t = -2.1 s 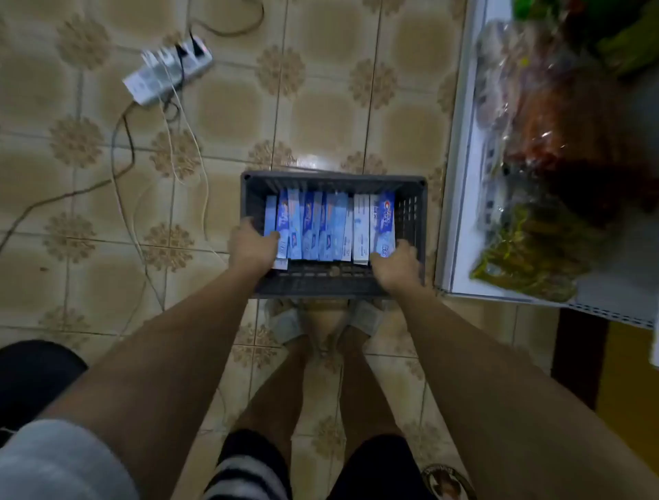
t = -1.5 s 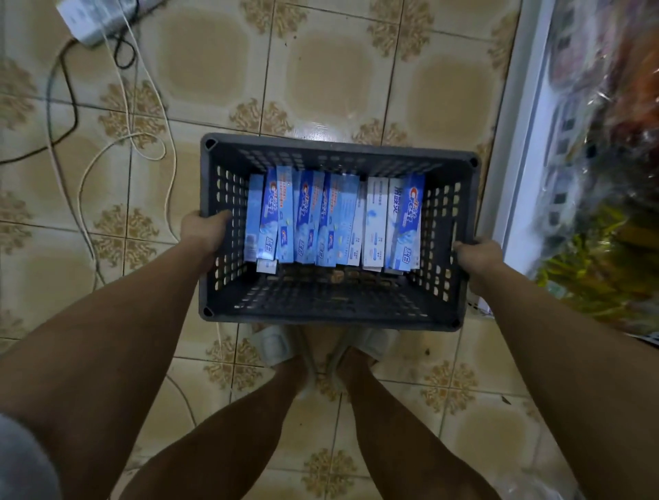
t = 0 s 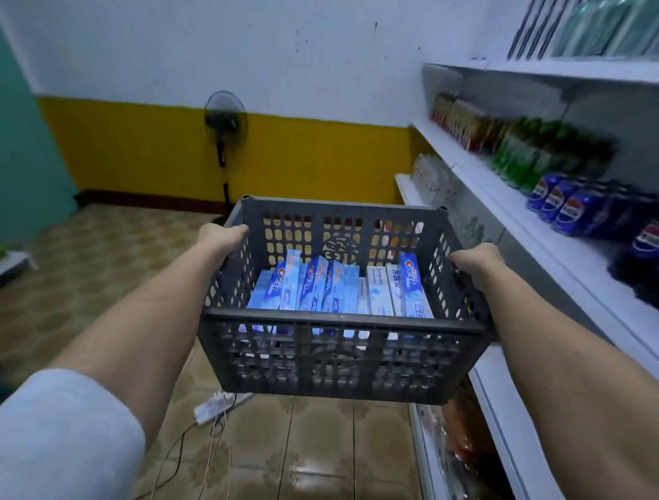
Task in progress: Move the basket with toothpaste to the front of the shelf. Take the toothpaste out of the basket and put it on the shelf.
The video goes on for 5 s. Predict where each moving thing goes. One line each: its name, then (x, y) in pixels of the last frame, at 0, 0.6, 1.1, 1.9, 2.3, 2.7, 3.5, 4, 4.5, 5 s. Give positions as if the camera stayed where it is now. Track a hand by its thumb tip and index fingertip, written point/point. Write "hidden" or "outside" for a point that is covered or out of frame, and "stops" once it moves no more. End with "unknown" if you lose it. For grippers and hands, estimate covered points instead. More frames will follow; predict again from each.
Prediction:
dark gray plastic basket: (343, 299) (357, 234) (346, 206) (348, 175) (338, 170) (342, 171) (371, 204) (367, 237) (368, 244) (368, 244)
left hand: (250, 227)/(238, 243) (285, 180)/(281, 192) (292, 164)/(287, 175) (307, 150)/(303, 160) (305, 148)/(302, 157) (322, 149)/(320, 155) (369, 189)/(370, 192) (367, 223)/(367, 225) (368, 230)/(368, 233) (363, 243)/(366, 244)
right hand: (450, 256)/(461, 263) (428, 200)/(437, 205) (401, 183)/(406, 189) (384, 158)/(389, 163) (373, 157)/(376, 160) (373, 169)/(377, 177) (382, 219)/(377, 221) (372, 251)/(367, 254) (371, 259)/(368, 263) (371, 252)/(372, 256)

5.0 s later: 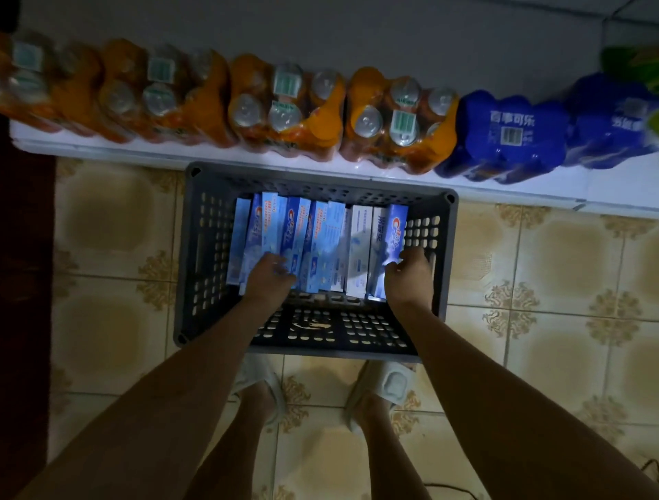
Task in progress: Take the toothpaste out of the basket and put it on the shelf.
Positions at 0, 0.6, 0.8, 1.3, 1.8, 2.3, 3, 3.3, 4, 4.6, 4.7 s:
blue Crest toothpaste box: (392, 245) (395, 237) (390, 251) (385, 262) (366, 265) (441, 222) hidden hidden hidden hidden hidden
blue Crest toothpaste box: (316, 245) (316, 245) (319, 242) (321, 241) (312, 251) (415, 269) hidden hidden hidden hidden hidden
left hand: (294, 278)/(285, 263) (324, 279)/(306, 262) (337, 277)/(308, 258) (336, 275)/(310, 254) (324, 310)/(304, 280) unknown
right hand: (395, 264)/(403, 255) (380, 251)/(397, 247) (384, 255)/(395, 250) (367, 270)/(382, 259) (362, 268)/(377, 266) unknown

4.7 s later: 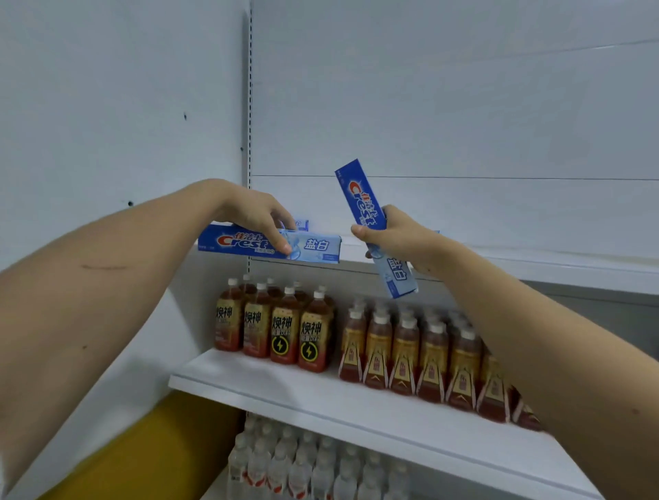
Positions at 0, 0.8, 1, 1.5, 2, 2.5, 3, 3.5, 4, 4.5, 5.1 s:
blue Crest toothpaste box: (376, 229) (339, 206) (330, 211) (339, 230) (332, 227) stops
blue Crest toothpaste box: (270, 243) (254, 210) (258, 218) (263, 223) stops
left hand: (293, 250)/(295, 242) (269, 215)/(272, 207) (268, 223)/(272, 216) (275, 226)/(281, 217) (285, 214)/(286, 209) (304, 204)/(305, 208) (275, 312)/(296, 313) (292, 456)/(315, 458) outside outside outside
right hand: (350, 228)/(365, 226) (327, 212)/(331, 197) (324, 217)/(322, 205) (338, 231)/(332, 222) (330, 219)/(333, 211) (326, 215)/(330, 208) (330, 310)/(330, 303) (354, 483)/(353, 471) outside outside outside

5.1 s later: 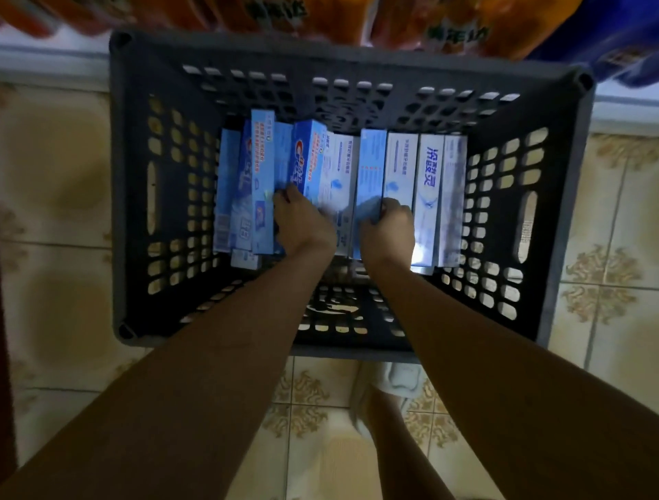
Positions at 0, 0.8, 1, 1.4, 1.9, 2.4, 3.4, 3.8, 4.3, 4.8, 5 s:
blue Crest toothpaste box: (306, 180) (323, 193) (305, 207) (301, 213) (184, 131) hidden hidden hidden hidden hidden hidden
blue Crest toothpaste box: (369, 192) (359, 191) (340, 205) (376, 213) (596, 107) hidden hidden hidden hidden hidden hidden
left hand: (319, 208)/(288, 185) (330, 222)/(301, 204) (316, 226)/(292, 211) (322, 229)/(304, 206) (309, 111)/(226, 93) unknown
right hand: (371, 216)/(376, 207) (346, 220)/(368, 199) (335, 223)/(345, 212) (388, 228)/(361, 223) unknown

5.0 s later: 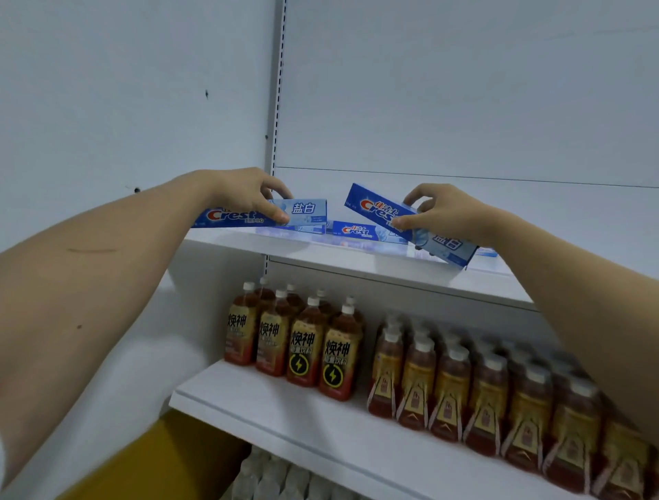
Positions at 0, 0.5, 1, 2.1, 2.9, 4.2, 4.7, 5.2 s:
blue Crest toothpaste box: (259, 213) (272, 214) (273, 221) (277, 224) stops
blue Crest toothpaste box: (411, 225) (372, 230) (364, 233) stops
left hand: (289, 217)/(292, 202) (288, 219)/(293, 210) (288, 226)/(294, 217) (313, 159)/(323, 194) (269, 483)/(296, 473) outside outside outside
right hand: (390, 220)/(403, 209) (364, 232)/(367, 219) (363, 234)/(360, 224) (435, 175)/(404, 194) outside/(352, 495) outside outside outside

